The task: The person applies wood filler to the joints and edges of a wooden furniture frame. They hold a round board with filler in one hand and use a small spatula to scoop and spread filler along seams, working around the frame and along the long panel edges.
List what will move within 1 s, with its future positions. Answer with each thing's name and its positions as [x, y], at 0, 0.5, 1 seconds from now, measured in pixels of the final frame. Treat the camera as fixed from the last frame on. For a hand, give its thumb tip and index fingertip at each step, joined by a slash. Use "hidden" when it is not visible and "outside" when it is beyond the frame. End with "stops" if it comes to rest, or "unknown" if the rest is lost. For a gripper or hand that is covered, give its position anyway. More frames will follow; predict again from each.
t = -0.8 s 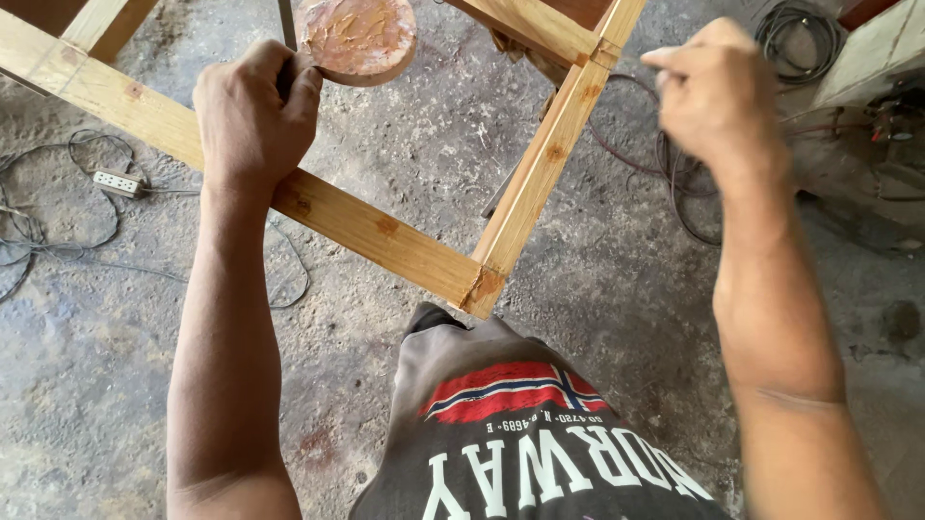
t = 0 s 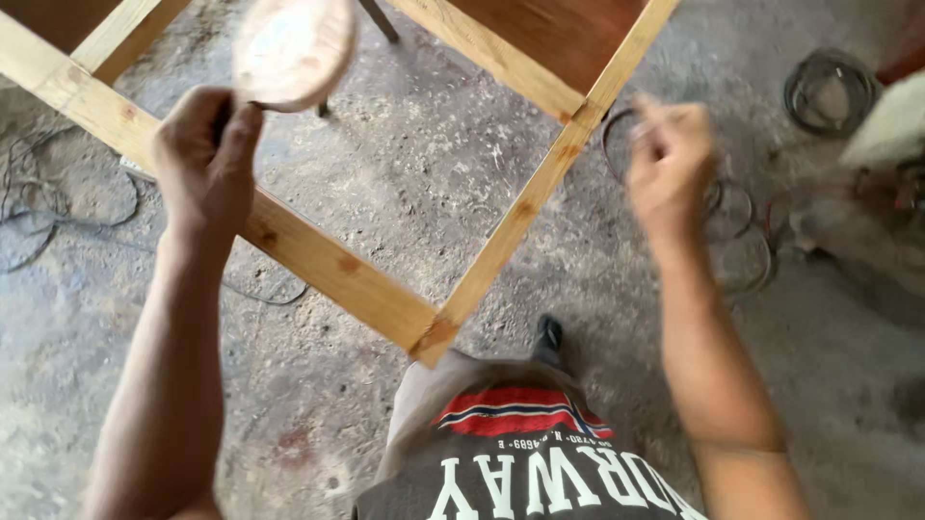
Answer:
round filler board: [293, 48] [444, 228] [549, 149]
small black-handled spatula: [636, 101] [632, 114] [772, 13]
left hand: [250, 108]/[247, 118] [446, 314]/[421, 309] [547, 206]/[522, 197]
right hand: [628, 137]/[622, 107] [658, 126]/[638, 107] [791, 18]/[777, 3]

